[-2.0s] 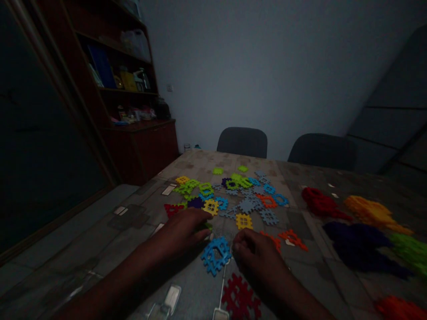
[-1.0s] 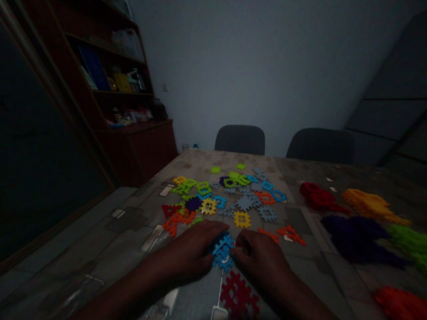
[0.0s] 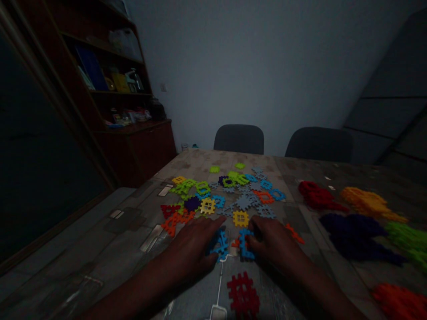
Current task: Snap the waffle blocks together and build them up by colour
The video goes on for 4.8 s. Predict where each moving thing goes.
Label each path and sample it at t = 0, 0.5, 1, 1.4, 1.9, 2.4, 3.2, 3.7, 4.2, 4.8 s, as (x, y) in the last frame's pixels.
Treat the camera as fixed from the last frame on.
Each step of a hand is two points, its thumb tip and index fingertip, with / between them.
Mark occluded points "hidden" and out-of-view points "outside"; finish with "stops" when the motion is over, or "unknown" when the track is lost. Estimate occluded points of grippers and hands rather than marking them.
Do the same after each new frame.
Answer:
blue open-frame waffle block: (246, 244) (229, 251) (219, 249) (221, 249) (222, 249) (221, 245) (221, 250) stops
blue arch-window waffle block: (278, 195) (278, 195) (278, 195) (278, 195) (278, 195) (274, 193) (276, 214) (274, 212) (263, 243) (259, 266)
left hand: (213, 256)/(225, 220) (200, 223)/(210, 212) (216, 271)/(224, 231) (216, 267)/(226, 228) (212, 267)/(226, 228) (212, 259)/(223, 223) (211, 263)/(226, 230) (212, 263)/(227, 229) (210, 267)/(225, 226) (201, 267)/(225, 229)
right hand: (253, 237)/(252, 237) (239, 245)/(235, 243) (241, 238)/(236, 241) (250, 239)/(244, 246) (250, 235)/(247, 241) (270, 196)/(272, 190) (280, 198)/(281, 194) (274, 216)/(274, 210) (268, 235)/(264, 231) (279, 283)/(251, 247)

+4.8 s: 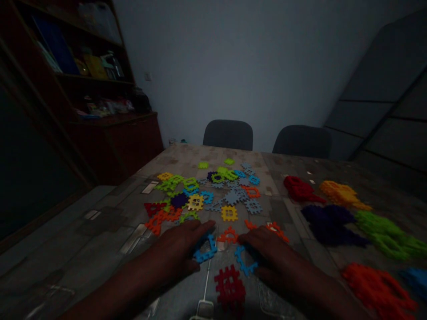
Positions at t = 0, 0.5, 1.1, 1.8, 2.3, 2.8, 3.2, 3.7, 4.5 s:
blue arch-window waffle block: (205, 249) (205, 248) (206, 249) (204, 250) (207, 249) (207, 252) (207, 250) (219, 249) outside
blue open-frame waffle block: (206, 246) (205, 246) (206, 248) (204, 248) (207, 247) (207, 250) (207, 248) (219, 247) outside
blue arch-window waffle block: (246, 259) (226, 245) (208, 246) (205, 248) (207, 246) (207, 249) (207, 247) (219, 246) outside
left hand: (188, 265)/(213, 225) (183, 251)/(201, 219) (200, 275)/(207, 219) (187, 275)/(201, 221) (195, 264)/(212, 214) (196, 272)/(206, 218) (196, 269)/(208, 218) (210, 268)/(217, 210) outside
right hand: (264, 272)/(238, 241) (228, 260)/(222, 224) (220, 260)/(211, 233) (209, 270)/(198, 237) (214, 266)/(202, 234) (212, 269)/(205, 242) (212, 266)/(206, 245) (227, 265)/(220, 248) outside

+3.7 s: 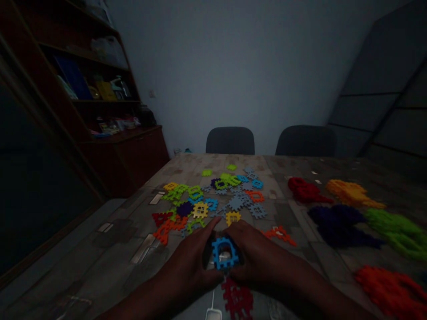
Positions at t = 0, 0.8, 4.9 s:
blue arch-window waffle block: (225, 255) outside hidden
blue open-frame waffle block: (225, 253) outside hidden
blue arch-window waffle block: (225, 252) outside hidden
left hand: (217, 275)/(221, 217) outside (207, 234)/(213, 227)
right hand: (234, 271)/(225, 254) outside outside/(306, 306)

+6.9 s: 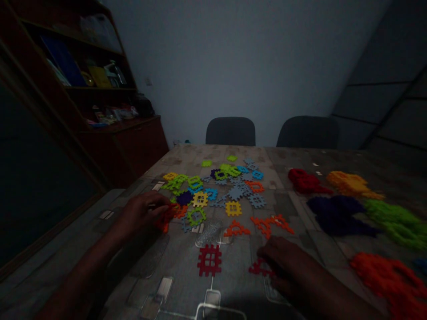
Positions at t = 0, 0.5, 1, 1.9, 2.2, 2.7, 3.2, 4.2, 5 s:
dark red triangular waffle block: (262, 268) (260, 267) (272, 268) (265, 263) (263, 264) (264, 264) (261, 267) (256, 271) (260, 270)
dark red triangular waffle block: (160, 208) (234, 286) (223, 298) (262, 266) (260, 267) (261, 267) (259, 270) stops
left hand: (170, 206)/(169, 208) (228, 273)/(234, 269) (211, 246)/(218, 246) (210, 256)/(219, 250) (210, 258)/(219, 251) (183, 212)/(189, 202) (197, 235)/(204, 216) (240, 198)/(241, 191) (206, 273)/(222, 245)
right hand: (282, 278)/(259, 262) (270, 258)/(267, 261) (220, 298)/(228, 293) (283, 269)/(268, 257) (276, 275)/(262, 259) (281, 278)/(258, 252) (278, 276)/(259, 261) (277, 280)/(261, 265) (275, 280)/(263, 266)

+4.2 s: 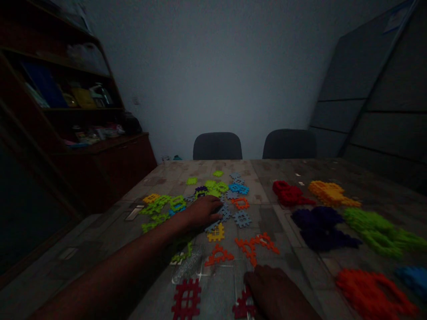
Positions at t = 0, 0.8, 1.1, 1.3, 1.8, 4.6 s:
dark red square waffle block: (187, 298) (189, 303) (197, 307) (196, 303) (196, 297) (274, 197)
dark red triangular waffle block: (245, 306) (248, 304) (249, 300) (250, 297) (260, 288) hidden
dark red triangular waffle block: (242, 308) (244, 308) (246, 303) (247, 300) (256, 292) hidden
left hand: (225, 218)/(226, 209) outside/(203, 279) (180, 317)/(207, 286) (184, 301)/(206, 276) (189, 314)/(204, 265) (270, 204)/(277, 183)
right hand: (266, 315)/(249, 297) (263, 317)/(250, 299) (264, 312)/(253, 297) (265, 308)/(254, 294) (274, 301)/(254, 277) (309, 191)/(306, 186)

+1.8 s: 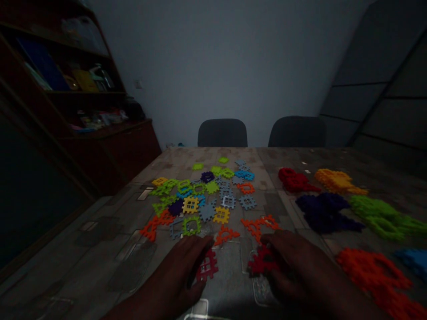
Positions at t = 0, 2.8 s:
dark red square waffle block: (206, 265) (280, 182)
left hand: (199, 278)/(212, 239) (276, 188)/(284, 169)
right hand: (276, 271)/(258, 251) (315, 178)/(312, 173)

